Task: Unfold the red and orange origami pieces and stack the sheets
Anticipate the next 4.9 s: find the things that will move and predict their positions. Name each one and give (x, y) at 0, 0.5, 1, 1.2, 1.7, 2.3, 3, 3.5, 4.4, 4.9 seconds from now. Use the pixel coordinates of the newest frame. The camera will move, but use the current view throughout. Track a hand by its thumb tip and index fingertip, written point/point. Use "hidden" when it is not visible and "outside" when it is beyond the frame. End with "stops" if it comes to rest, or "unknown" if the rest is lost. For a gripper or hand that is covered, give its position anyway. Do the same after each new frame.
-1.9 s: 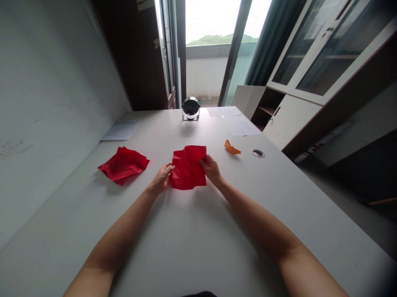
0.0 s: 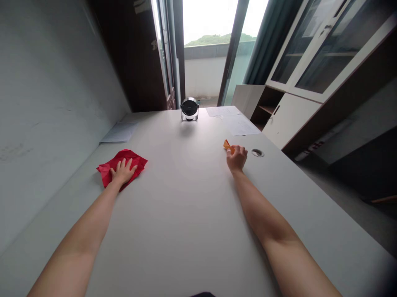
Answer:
orange origami paper: (228, 147) (224, 147) (183, 165) (182, 166) (183, 168) (183, 169) (179, 170) (178, 167) (183, 175) (183, 175)
left hand: (136, 167)/(132, 161) (145, 156)/(144, 151) (178, 167)/(178, 166) (178, 168)/(178, 167) (178, 170)/(180, 169) (179, 169)/(180, 171) (172, 162)/(175, 165) (167, 162)/(167, 165) (176, 163)/(176, 168) (181, 167)/(181, 163)
right hand: (230, 151)/(231, 148) (227, 154)/(226, 154) (193, 167)/(191, 169) (193, 168)/(190, 170) (192, 168)/(190, 171) (189, 172)/(190, 171) (191, 170)/(190, 171) (195, 167)/(193, 169) (188, 173)/(188, 173) (191, 175)/(192, 177)

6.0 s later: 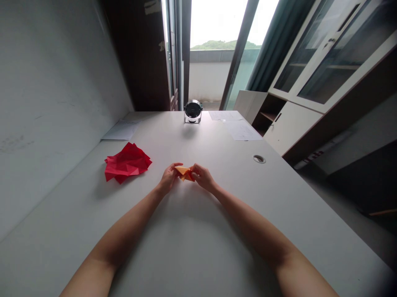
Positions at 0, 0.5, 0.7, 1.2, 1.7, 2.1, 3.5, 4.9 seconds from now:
orange origami paper: (185, 173) (181, 172) (184, 170) (185, 169) (185, 172) (185, 169) (189, 178) (190, 184)
right hand: (193, 175)/(194, 175) (188, 175)/(186, 171) (188, 175)/(185, 165) (190, 171)/(185, 166) (191, 169)/(189, 163) (191, 170)/(189, 167) (194, 169)/(194, 170) (195, 168)/(197, 171)

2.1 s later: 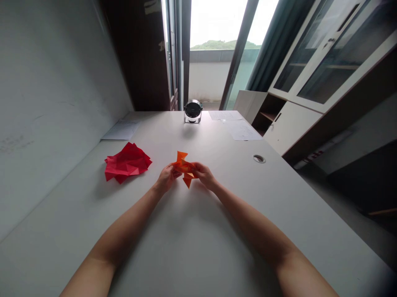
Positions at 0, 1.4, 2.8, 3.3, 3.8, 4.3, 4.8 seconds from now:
orange origami paper: (185, 168) (189, 178) (189, 183) (185, 185) (177, 175) (172, 171) (154, 160)
right hand: (191, 169)/(189, 167) (194, 169)/(194, 170) (195, 168)/(197, 170) (193, 169)/(192, 169) (183, 190)/(178, 184) (184, 186)/(185, 187) (188, 180)/(187, 181)

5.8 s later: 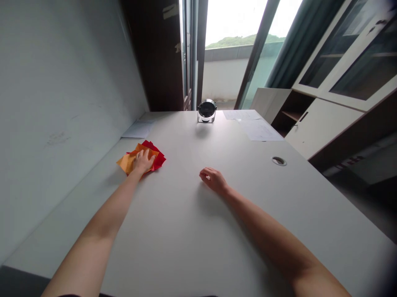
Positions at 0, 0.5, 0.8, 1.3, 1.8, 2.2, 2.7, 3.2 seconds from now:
left hand: (155, 157)/(150, 152) (180, 169)/(180, 161) (195, 178)/(192, 165) (192, 180)/(191, 167) (189, 179)/(190, 169) (187, 180)/(189, 171) (187, 181)/(189, 172) (190, 182)/(191, 173)
right hand: (203, 176)/(202, 178) (211, 167)/(210, 169) (207, 172)/(209, 163) (207, 178)/(208, 167) (211, 181)/(208, 172) (211, 181)/(209, 172) (211, 181)/(208, 173) (209, 183)/(206, 174)

